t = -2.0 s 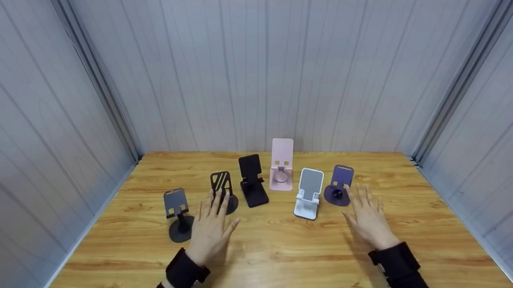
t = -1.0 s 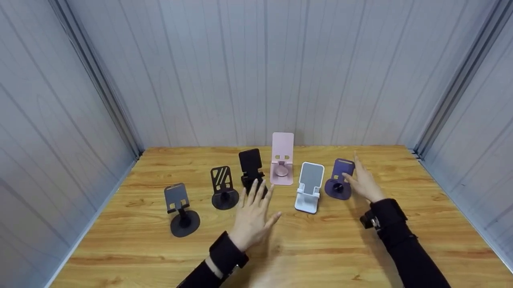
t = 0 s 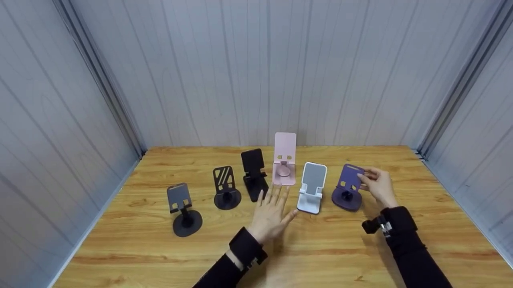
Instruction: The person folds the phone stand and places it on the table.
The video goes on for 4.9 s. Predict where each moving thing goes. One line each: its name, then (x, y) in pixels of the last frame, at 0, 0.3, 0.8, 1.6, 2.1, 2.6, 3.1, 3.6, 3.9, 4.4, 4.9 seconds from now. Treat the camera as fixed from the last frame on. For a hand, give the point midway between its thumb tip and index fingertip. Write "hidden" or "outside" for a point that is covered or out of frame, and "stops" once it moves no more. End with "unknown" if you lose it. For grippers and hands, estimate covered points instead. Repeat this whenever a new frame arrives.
purple phone stand: (349, 187) (354, 195) (330, 199) (309, 200) (310, 199) (307, 201) (301, 199) (298, 196) (298, 196) (303, 198) (306, 199)
left hand: (290, 197) (291, 199) (296, 196) (295, 208) (293, 206) (291, 204) (286, 200) (285, 196) (286, 196) (288, 202) (292, 199)
right hand: (358, 171) (362, 176) (339, 181) (316, 185) (318, 187) (315, 191) (310, 197) (309, 189) (309, 190) (316, 189) (318, 191)

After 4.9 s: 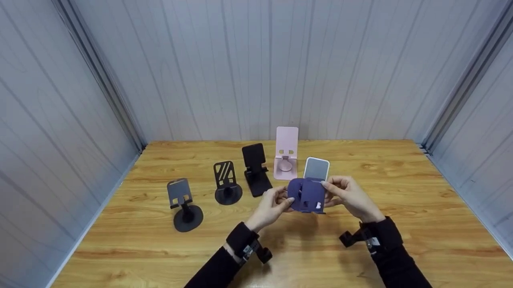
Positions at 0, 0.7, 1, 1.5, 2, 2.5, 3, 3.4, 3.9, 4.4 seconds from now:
purple phone stand: (308, 195) (309, 197) (307, 195) (304, 194) (300, 199) stops
right hand: (320, 187) (317, 192) (318, 184) (310, 190) (306, 194) (305, 196) stops

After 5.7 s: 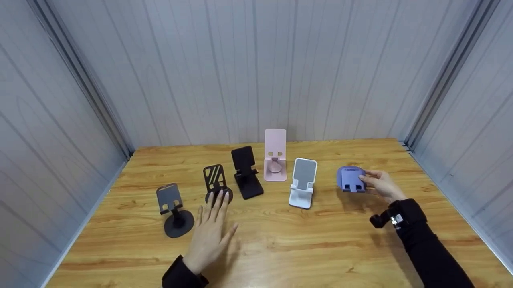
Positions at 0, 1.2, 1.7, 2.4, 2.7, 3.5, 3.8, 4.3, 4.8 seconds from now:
white phone stand with gray pad: (303, 183) (303, 183) (303, 183) (303, 183) (303, 183) (300, 185) (298, 185) (297, 185) (290, 184)
left hand: (230, 207) (225, 212) (231, 210) (262, 192) (271, 188) (282, 188) (281, 188) (279, 185) (278, 191)
right hand: (357, 172) (351, 179) (348, 175) (324, 166) (317, 167) (312, 170) stops

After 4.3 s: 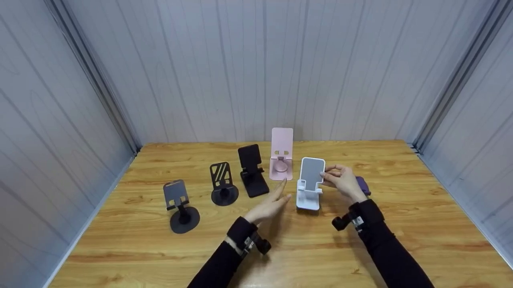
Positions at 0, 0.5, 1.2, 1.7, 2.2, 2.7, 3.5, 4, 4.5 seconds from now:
white phone stand with gray pad: (310, 184) (306, 184) (305, 188) (308, 189) (310, 191) (310, 194) (303, 192) (299, 186) (295, 183)
left hand: (285, 185) (284, 190) (289, 196) (291, 197) (292, 199) (295, 199) (289, 187) (287, 183) (281, 178)
right hand: (319, 172) (317, 172) (315, 174) (310, 174) (311, 177) (313, 177) (302, 185) (299, 181) (309, 173)

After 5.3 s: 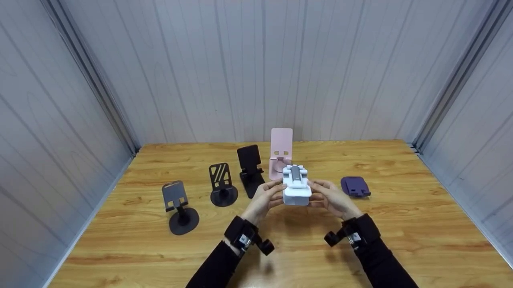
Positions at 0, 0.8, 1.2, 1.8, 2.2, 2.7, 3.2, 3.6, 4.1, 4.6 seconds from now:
white phone stand with gray pad: (297, 185) (297, 186) (297, 187) (316, 179) (325, 180) (327, 181) (327, 183) (326, 178) stops
left hand: (283, 181) (284, 185) (284, 184) (283, 181) (280, 183) (279, 185) (283, 189) (282, 189) (282, 171) (286, 153)
right hand: (303, 183) (302, 186) (303, 186) (322, 177) (330, 178) (334, 180) (335, 181) (314, 178) (309, 186) (311, 186)

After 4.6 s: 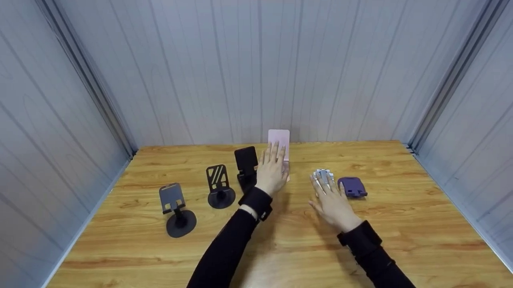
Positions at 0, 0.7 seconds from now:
left hand: (283, 155) (273, 143)

